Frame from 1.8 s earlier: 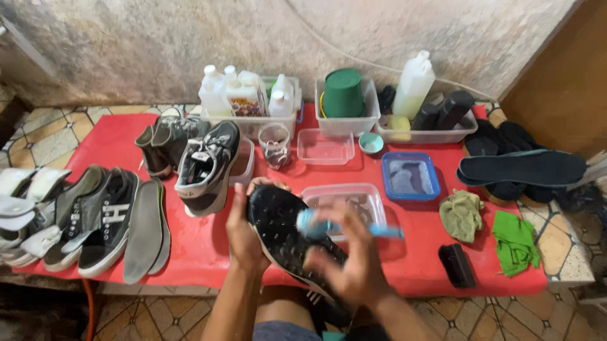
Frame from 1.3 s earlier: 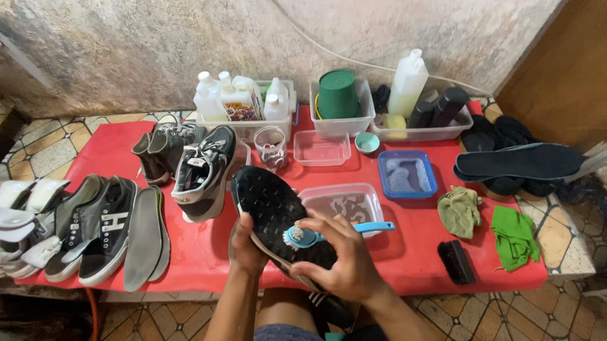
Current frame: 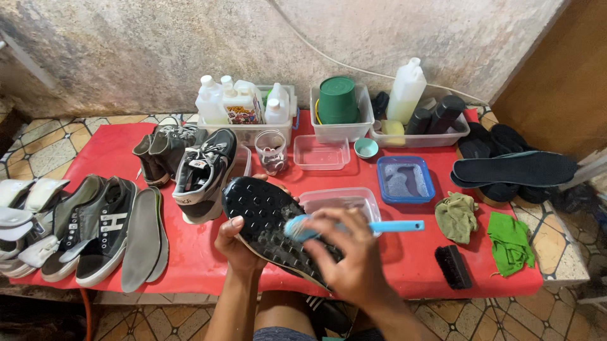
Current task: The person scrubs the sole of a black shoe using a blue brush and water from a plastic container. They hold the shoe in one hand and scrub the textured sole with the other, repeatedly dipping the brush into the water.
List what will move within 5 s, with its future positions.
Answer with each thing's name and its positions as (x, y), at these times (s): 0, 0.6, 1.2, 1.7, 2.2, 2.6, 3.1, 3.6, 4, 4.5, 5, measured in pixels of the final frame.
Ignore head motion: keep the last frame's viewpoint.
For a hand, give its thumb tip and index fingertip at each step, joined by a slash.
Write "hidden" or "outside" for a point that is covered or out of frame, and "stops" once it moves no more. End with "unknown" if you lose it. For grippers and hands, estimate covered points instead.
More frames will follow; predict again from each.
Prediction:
black-soled sneaker: (273, 229) (281, 235) (287, 234) (284, 227) (287, 218) (285, 239) (281, 230) (282, 221) (279, 215) (286, 224) (289, 219)
blue scrub brush: (353, 227) (352, 207) (347, 211) (339, 219) (329, 232) (336, 210) (341, 232) (342, 236) (342, 230) (374, 208) (371, 206)
left hand: (238, 219)/(261, 179) (245, 224)/(267, 197) (262, 216)/(282, 202) (266, 211)/(289, 203) (252, 206)/(282, 187) (254, 213)/(284, 195) (237, 203)/(278, 186) (234, 195)/(270, 181) (261, 225)/(283, 209) (248, 219)/(280, 202) (253, 211)/(281, 198)
right hand: (305, 241)/(305, 224) (306, 211)/(309, 196) (306, 217)/(310, 205) (298, 231)/(296, 220) (274, 255)/(277, 241) (293, 214)/(301, 203) (304, 248)/(305, 233) (290, 265)/(307, 221) (302, 253)/(304, 212) (335, 225)/(334, 212) (331, 206)/(334, 198)

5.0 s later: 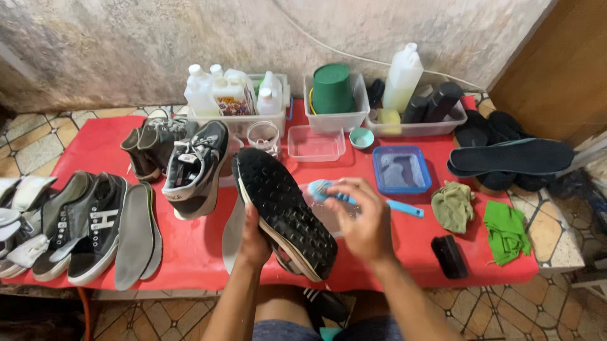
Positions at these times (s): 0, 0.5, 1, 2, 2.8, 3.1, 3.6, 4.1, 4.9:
black-soled sneaker: (284, 214) (282, 208) (286, 222) (285, 206) (291, 226) (287, 226) (270, 218) (281, 216) (273, 202)
blue scrub brush: (366, 200) (326, 225) (344, 211) (330, 226) (347, 192) (352, 196) (330, 213) (365, 196) (350, 200)
left hand: (247, 207)/(276, 193) (249, 205)/(285, 192) (255, 209)/(292, 202) (247, 217)/(304, 223) (255, 216)/(288, 202) (243, 215)/(281, 198) (228, 209)/(269, 187) (277, 239)/(277, 205) (250, 204)/(274, 189)
right hand: (326, 200)/(328, 193) (282, 247)/(279, 231) (307, 220)/(308, 204) (287, 244)/(282, 229) (314, 191)/(314, 177) (318, 191)/(320, 179) (297, 220)/(303, 204) (330, 219)/(328, 212) (311, 203)/(312, 188)

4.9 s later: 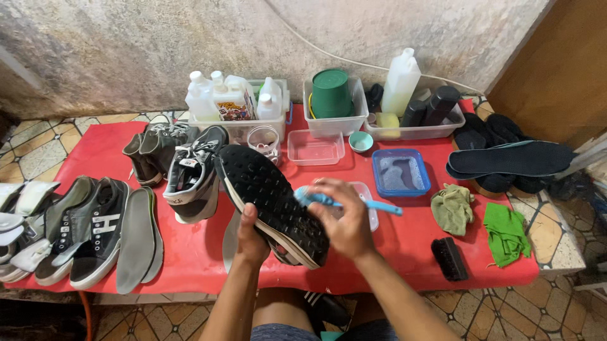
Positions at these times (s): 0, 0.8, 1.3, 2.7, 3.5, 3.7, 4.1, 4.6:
black-soled sneaker: (272, 205) (265, 202) (262, 199) (266, 206) (263, 217) (261, 224) (257, 219) (269, 232)
blue scrub brush: (348, 203) (326, 221) (332, 217) (333, 221) (340, 218) (336, 214) (337, 229) (355, 214)
left hand: (249, 207)/(274, 192) (240, 200)/(270, 183) (246, 201)/(270, 192) (227, 220)/(282, 199) (229, 222)/(262, 197) (228, 228)/(259, 199) (241, 238)/(266, 187) (236, 242)/(258, 195)
right hand: (309, 205)/(310, 191) (290, 242)/(287, 227) (289, 240)/(285, 233) (292, 247)/(287, 234) (301, 236)/(298, 222) (297, 231)/(296, 219) (289, 252)/(285, 241) (309, 222)/(307, 210)

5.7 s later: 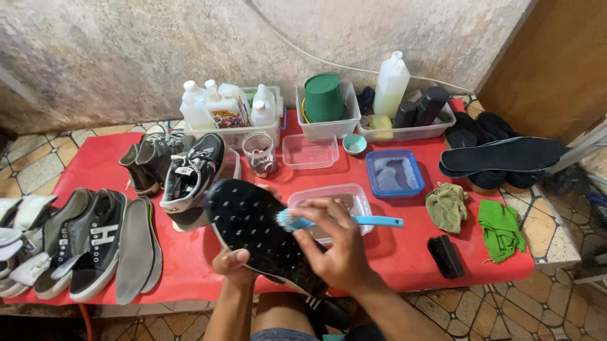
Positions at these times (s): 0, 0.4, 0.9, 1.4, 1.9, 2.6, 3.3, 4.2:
black-soled sneaker: (264, 237) (271, 240) (259, 227) (286, 222) (288, 234) (284, 240) (288, 246) (285, 240)
blue scrub brush: (340, 220) (335, 220) (369, 208) (309, 205) (348, 214) (348, 218) (368, 203) (339, 213)
left hand: (246, 248)/(260, 206) (251, 249)/(255, 202) (230, 239)/(227, 194) (310, 259)/(309, 238) (261, 215)/(232, 171) (229, 196)/(249, 187) (240, 195)/(251, 186) (249, 200)/(259, 192)
right hand: (298, 228)/(293, 212) (294, 230)/(287, 215) (331, 224)/(327, 213) (310, 205)/(306, 198) (299, 234)/(302, 199) (302, 243)/(299, 210) (326, 206)/(329, 195) (294, 239)/(295, 227)

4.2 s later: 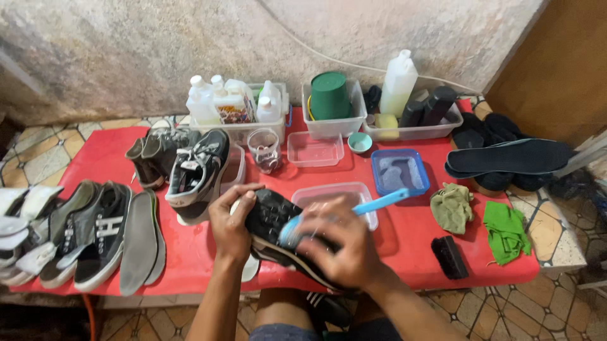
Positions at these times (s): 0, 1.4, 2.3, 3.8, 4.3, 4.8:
black-soled sneaker: (290, 239) (306, 254) (305, 257) (309, 263) (309, 272) (311, 272)
blue scrub brush: (345, 213) (357, 203) (368, 195) (360, 193) (341, 199) (339, 202)
left hand: (254, 198)/(265, 190) (262, 206)/(273, 197) (251, 205)/(268, 197) (243, 202)/(290, 197) (244, 202)/(292, 193) (245, 207)/(291, 200)
right hand: (299, 238)/(301, 226) (304, 225)/(305, 210) (335, 220)/(333, 213) (300, 212)/(295, 198) (284, 226)/(276, 214) (283, 233)/(274, 223)

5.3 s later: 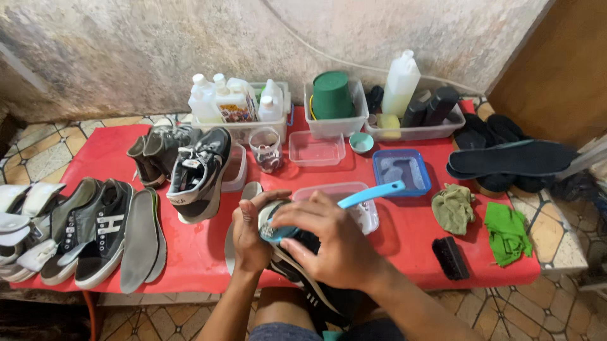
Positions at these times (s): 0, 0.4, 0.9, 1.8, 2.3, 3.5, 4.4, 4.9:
black-soled sneaker: (309, 271) (311, 265) (304, 266) (293, 249) (288, 248) (303, 269) (280, 234) (279, 218)
blue scrub brush: (339, 205) (355, 188) (335, 218) (362, 214) (329, 231) (337, 211) (375, 204) (351, 208)
left hand: (242, 199)/(294, 194) (246, 205)/(295, 197) (264, 200)/(285, 199) (247, 202)/(264, 196) (255, 211)/(272, 206) (260, 222)/(269, 210) (219, 200)/(232, 189) (220, 205)/(231, 195)
right hand: (285, 233)/(274, 220) (294, 220)/(283, 206) (286, 246)/(278, 232) (314, 254)/(308, 244) (290, 254)/(284, 245) (288, 241)/(281, 228) (335, 213)/(331, 202) (309, 218)/(309, 202)

